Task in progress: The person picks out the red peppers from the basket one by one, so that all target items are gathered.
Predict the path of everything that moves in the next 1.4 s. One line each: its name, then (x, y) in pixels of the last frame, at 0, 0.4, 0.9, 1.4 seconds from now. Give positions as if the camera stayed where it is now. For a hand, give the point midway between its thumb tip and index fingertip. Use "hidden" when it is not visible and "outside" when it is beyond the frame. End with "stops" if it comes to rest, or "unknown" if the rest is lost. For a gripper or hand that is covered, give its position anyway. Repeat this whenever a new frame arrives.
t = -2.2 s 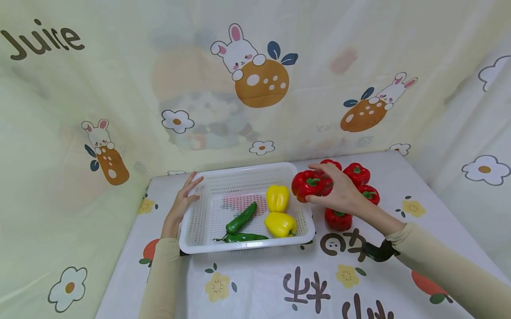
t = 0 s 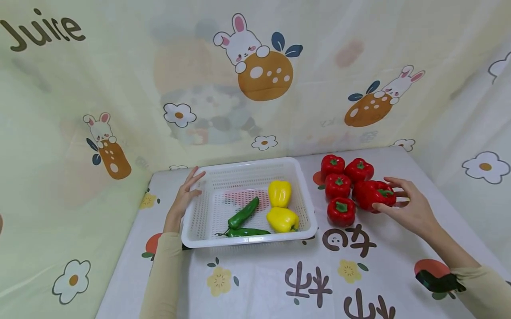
red bell pepper: (376, 197) (380, 202) (378, 213) (374, 215)
right hand: (384, 189) (387, 194) (385, 205) (379, 209)

